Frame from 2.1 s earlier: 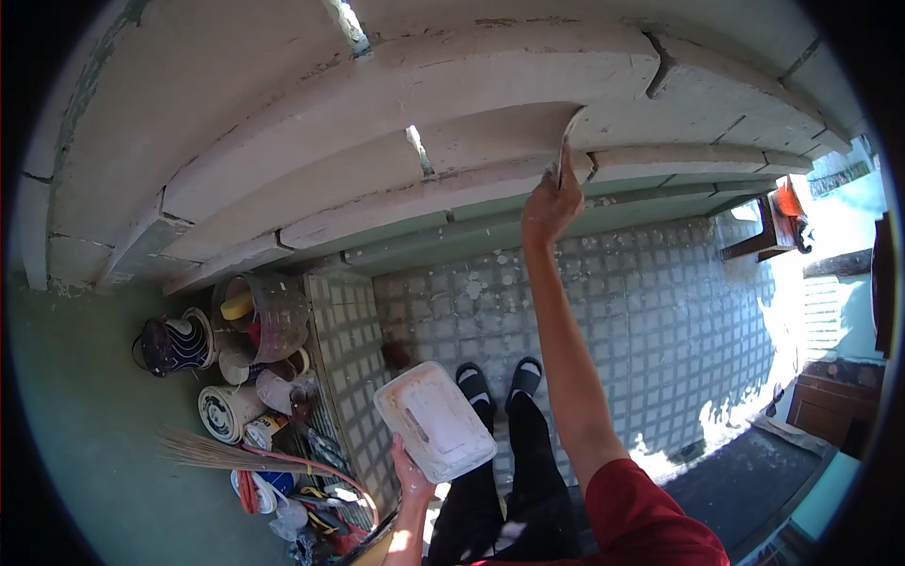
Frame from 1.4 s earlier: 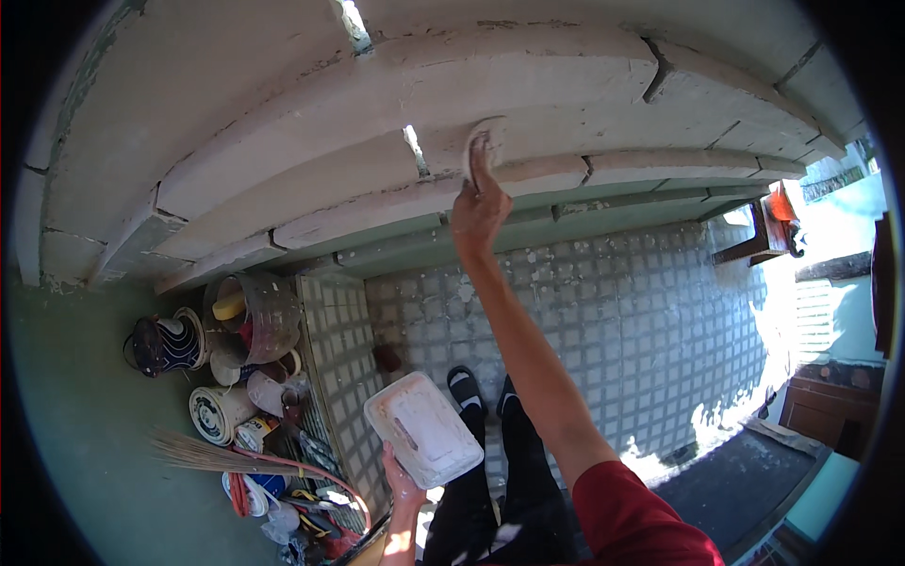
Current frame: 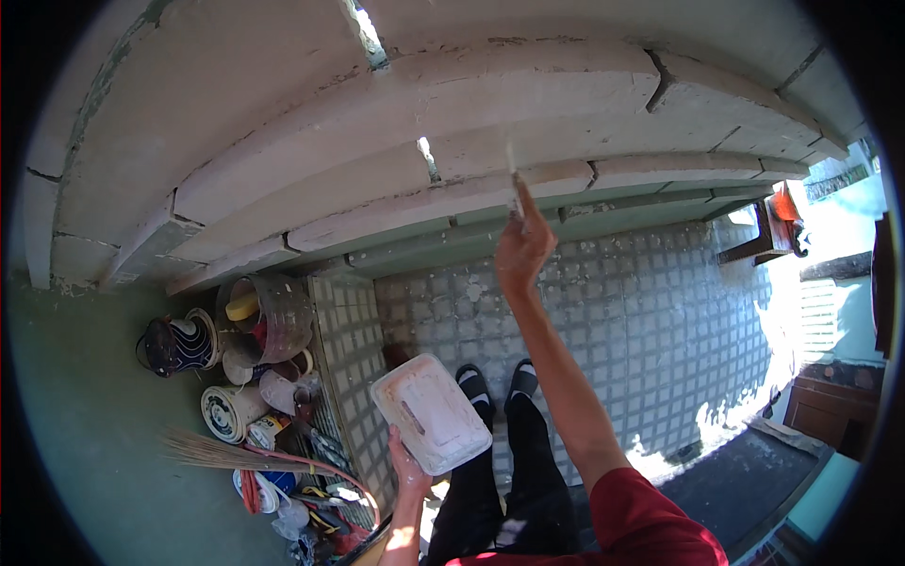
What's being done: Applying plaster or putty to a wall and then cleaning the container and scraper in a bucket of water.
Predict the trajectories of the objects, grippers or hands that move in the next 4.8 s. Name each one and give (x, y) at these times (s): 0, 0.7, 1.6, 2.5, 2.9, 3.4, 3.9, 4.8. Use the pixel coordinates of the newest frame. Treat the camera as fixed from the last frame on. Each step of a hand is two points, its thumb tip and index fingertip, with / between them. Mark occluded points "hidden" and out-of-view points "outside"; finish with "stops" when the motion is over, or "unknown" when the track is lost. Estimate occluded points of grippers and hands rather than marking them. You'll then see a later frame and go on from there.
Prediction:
white rectangular plastic container: (431, 413) (437, 417) (435, 382) (444, 371) (456, 354) (467, 345) (466, 326) (483, 352)
red plaster-stained scraper: (513, 173) (564, 147) (542, 178) (462, 170) (566, 147) (531, 155) (561, 315) (550, 347)
left hand: (389, 426)/(406, 408) (394, 431)/(413, 411) (388, 399)/(403, 377) (394, 389)/(412, 366) (406, 369)/(420, 348) (415, 356)/(431, 334) (432, 341)/(425, 317) (446, 374)/(439, 339)
right hand: (519, 212)/(522, 178) (543, 191)/(555, 157) (533, 208)/(544, 178) (481, 201)/(475, 170) (547, 173)/(561, 143) (525, 188)/(527, 156) (581, 336)/(585, 302) (588, 355)/(576, 312)

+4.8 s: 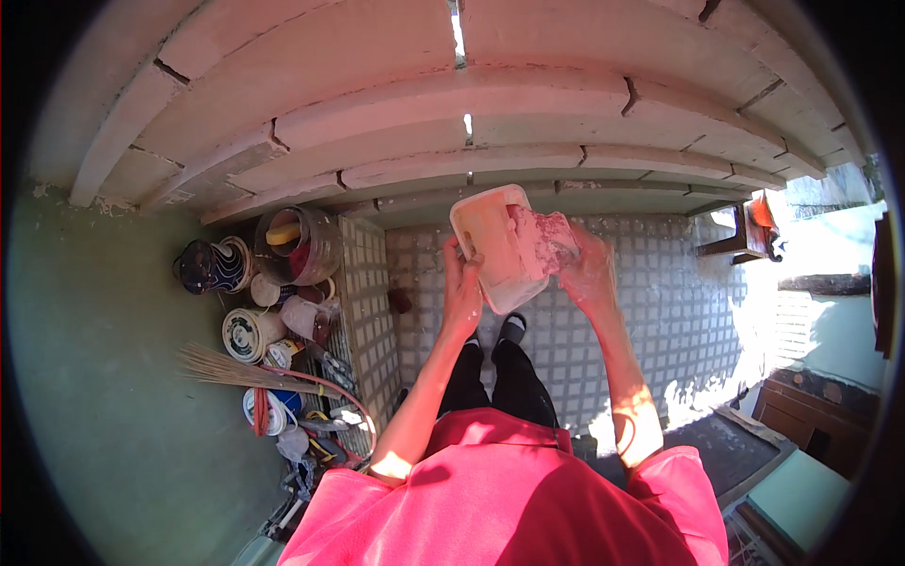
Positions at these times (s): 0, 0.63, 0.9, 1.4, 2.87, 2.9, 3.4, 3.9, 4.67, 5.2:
white rectangular plastic container: (498, 248) (502, 257) (502, 265) (502, 266) (470, 316) (467, 317) (466, 317) (463, 320) (457, 326) (457, 328)
red plaster-stained scraper: (540, 242) (546, 256) (543, 265) (541, 263) (541, 129) (532, 129) (550, 131) (565, 144) (526, 129) (538, 130)
left hand: (475, 258)/(470, 240) (474, 253)/(473, 238) (471, 258)/(474, 246) (477, 260)/(481, 255) (446, 317)/(447, 310) (444, 320)/(445, 313) (440, 320)/(440, 311) (439, 324)/(439, 313) (432, 330)/(432, 320) (431, 330)/(432, 321)
right hand: (562, 249)/(555, 222) (565, 260)/(561, 241) (563, 268)/(558, 250) (557, 271)/(550, 256) (535, 156)/(543, 132) (524, 153)/(530, 128) (552, 159)/(558, 134) (557, 171)/(569, 148) (522, 152)/(523, 125) (535, 157)/(536, 129)

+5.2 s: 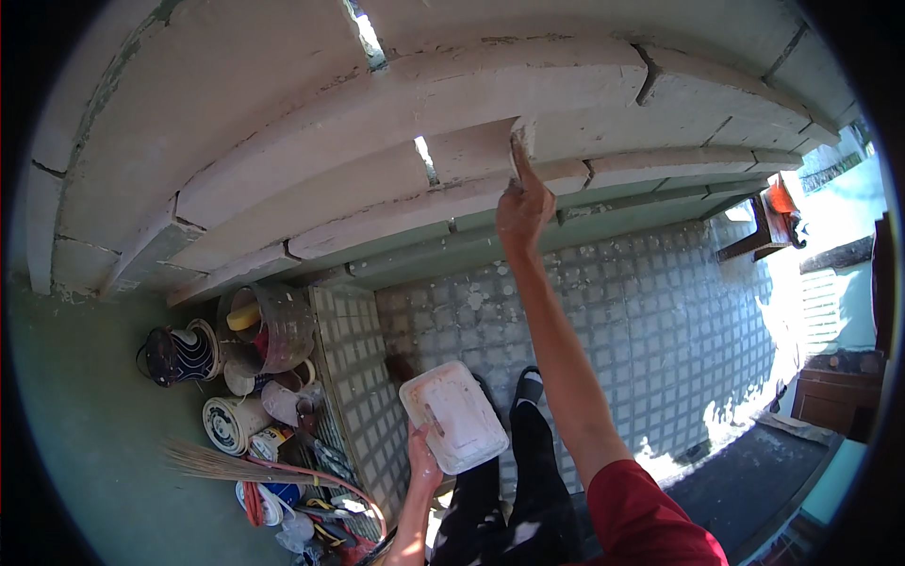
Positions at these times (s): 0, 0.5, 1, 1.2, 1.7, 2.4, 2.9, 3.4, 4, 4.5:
white rectangular plastic container: (454, 417) (449, 418) (450, 416) (449, 419) (447, 422) (444, 421) (435, 422) (434, 420) (433, 420) (440, 418)
red plaster-stained scraper: (520, 146) (540, 161) (471, 191) (516, 152) (469, 173) (461, 186) (449, 187) (456, 195) (512, 179) (475, 166)
left hand: (420, 426)/(422, 411) (416, 428)/(418, 413) (416, 426)/(420, 412) (416, 430)/(418, 415) (415, 432)/(418, 418) (411, 433)/(413, 418) (401, 433)/(405, 418) (400, 431)/(406, 418) (399, 432)/(402, 415) (405, 429)/(410, 416)
right hand: (522, 186)/(517, 145) (543, 202)/(549, 165) (485, 231)/(472, 193) (513, 196)/(520, 154) (471, 222)/(460, 181) (466, 227)/(458, 186) (456, 231)/(449, 188) (459, 232)/(451, 192) (508, 215)/(520, 169) (487, 216)/(483, 170)

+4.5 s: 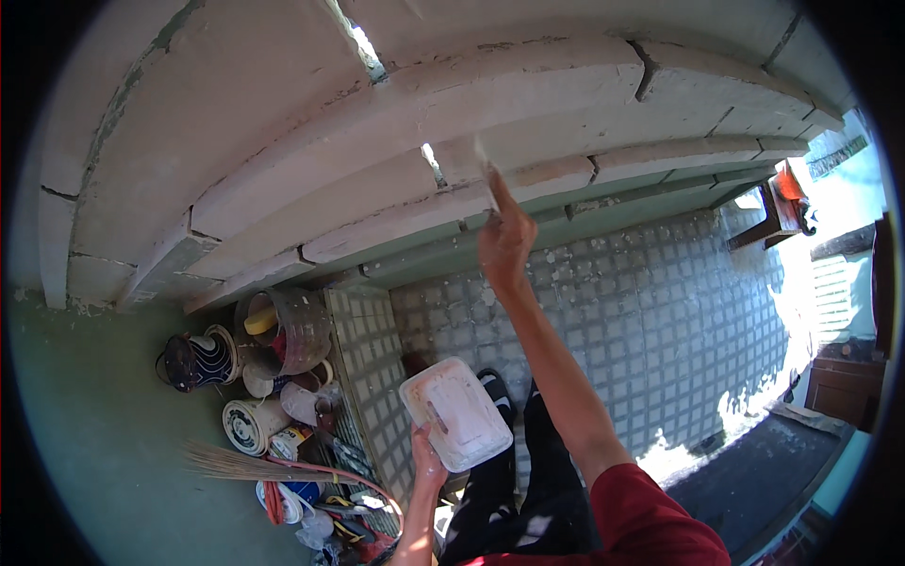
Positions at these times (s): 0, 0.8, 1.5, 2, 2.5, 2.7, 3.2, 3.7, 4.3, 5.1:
white rectangular plastic container: (457, 413) (442, 416) (447, 403) (537, 377) (705, 377) (757, 371) (812, 322) (840, 282) (812, 227) (795, 185)
red plaster-stained scraper: (485, 167) (506, 149) (441, 183) (643, 401) (743, 402) (762, 388) (830, 347) (852, 303) (818, 242) hidden
left hand: (423, 425)/(427, 411) (407, 429)/(414, 416) (410, 415)/(417, 398) (499, 373)/(506, 353) (700, 363)/(692, 351) (758, 352)/(753, 343) (813, 302)/(809, 299) (839, 264)/(836, 266) (810, 216)/(804, 218) (791, 175)/(789, 179)
right hand: (499, 215)/(493, 171) (506, 181)/(512, 138) (465, 219)/(448, 184) (647, 426)/(646, 398) (740, 424)/(744, 405) (762, 406)/(764, 394) (831, 360)/(832, 350) (856, 316)/(852, 306) (821, 250)/(820, 243) (797, 237)/(796, 233)

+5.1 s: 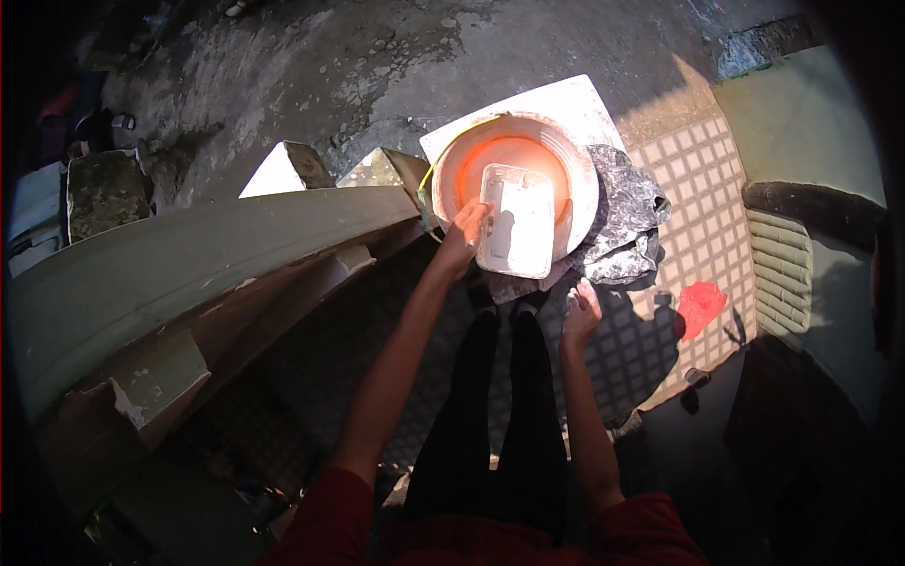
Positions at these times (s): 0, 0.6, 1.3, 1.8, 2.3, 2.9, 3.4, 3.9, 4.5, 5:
white rectangular plastic container: (516, 221) (513, 202) (518, 194) (524, 185) (514, 184) (522, 190) (519, 190) (513, 193) stops
left hand: (487, 206)/(495, 207) (486, 182)/(494, 191) (497, 178)/(502, 181) (493, 173)/(506, 174) (492, 178)/(493, 180) (502, 192)/(500, 185) (496, 191)/(496, 185) (486, 186)/(484, 174) (486, 197)/(479, 192) (496, 203)/(486, 200)
right hand: (569, 298)/(578, 282) (540, 204)/(541, 187) (517, 201)/(521, 188) (511, 195)/(503, 179) (540, 179)/(538, 143) (534, 209)/(552, 182) (532, 211)/(537, 204) (517, 196)/(524, 204) (521, 217)/(522, 210) (538, 207)/(544, 208)

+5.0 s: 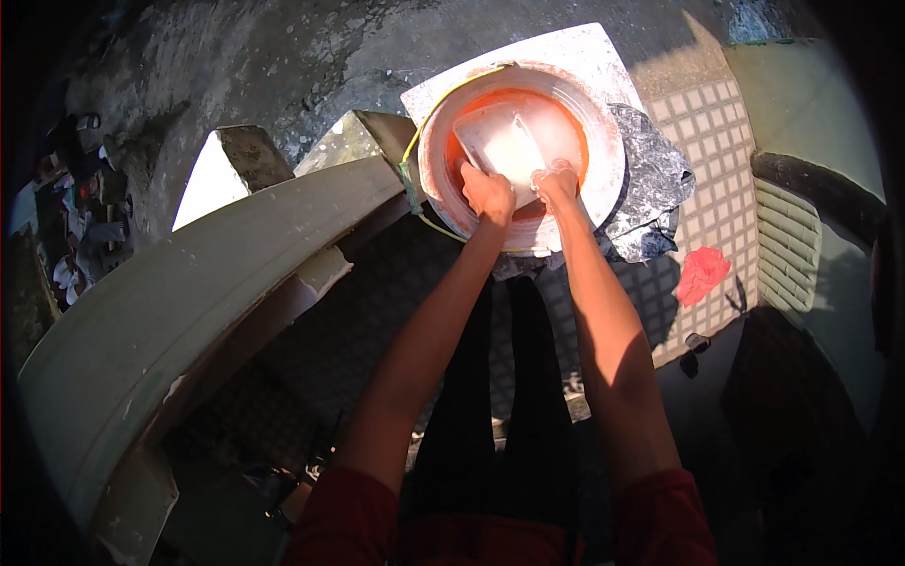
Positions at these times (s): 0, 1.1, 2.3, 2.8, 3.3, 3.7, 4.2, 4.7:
white rectangular plastic container: (501, 156) (507, 164) (506, 167) (516, 153) (506, 158) (504, 158) (506, 154) (519, 165)
left hand: (486, 172)/(473, 167) (484, 174)/(488, 165) (482, 152)/(474, 159) (485, 183)/(480, 170) (479, 170)/(465, 165) (479, 143)/(468, 141) (483, 147)/(478, 140) (498, 143)/(492, 157)
right hand: (533, 172)/(539, 173) (531, 185)/(527, 171) (533, 184)/(523, 166) (538, 168)/(533, 163) (531, 179)/(527, 160) (532, 179)/(524, 162) (528, 161)/(533, 161) (534, 158)/(541, 166)

